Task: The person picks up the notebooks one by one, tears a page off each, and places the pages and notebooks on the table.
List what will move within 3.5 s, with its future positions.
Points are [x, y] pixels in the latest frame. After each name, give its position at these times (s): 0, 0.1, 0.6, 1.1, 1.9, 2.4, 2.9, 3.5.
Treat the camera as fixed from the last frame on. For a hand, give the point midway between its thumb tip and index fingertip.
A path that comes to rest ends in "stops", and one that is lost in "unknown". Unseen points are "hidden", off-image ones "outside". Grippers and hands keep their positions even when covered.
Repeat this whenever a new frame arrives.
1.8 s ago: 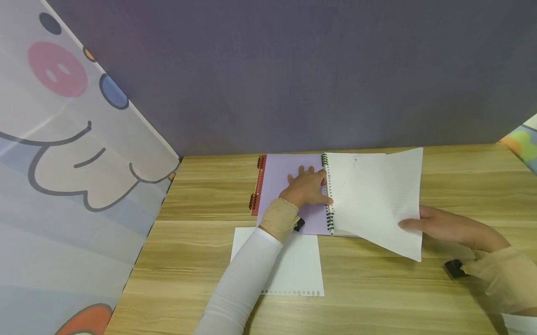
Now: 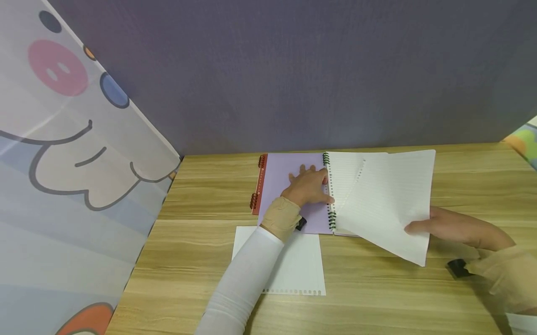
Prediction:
right hand: [412, 225] [412, 224] [414, 223] [415, 223] [419, 223] [419, 222] [421, 223] [425, 224]

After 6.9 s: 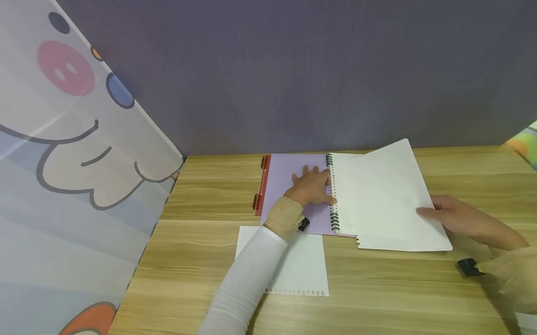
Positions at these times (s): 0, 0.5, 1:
large white lined page: [394, 199] [386, 189] [372, 198]
purple spiral notebook: [332, 193] [332, 193] [317, 199]
left hand: [334, 196] [334, 194] [321, 151]
right hand: [425, 211] [423, 205] [408, 209]

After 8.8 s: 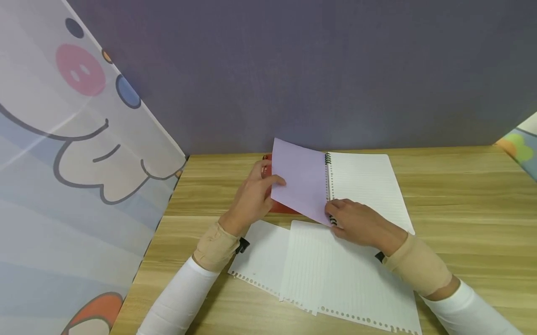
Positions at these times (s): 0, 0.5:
left hand: [274, 190] [280, 179]
right hand: [333, 225] [326, 217]

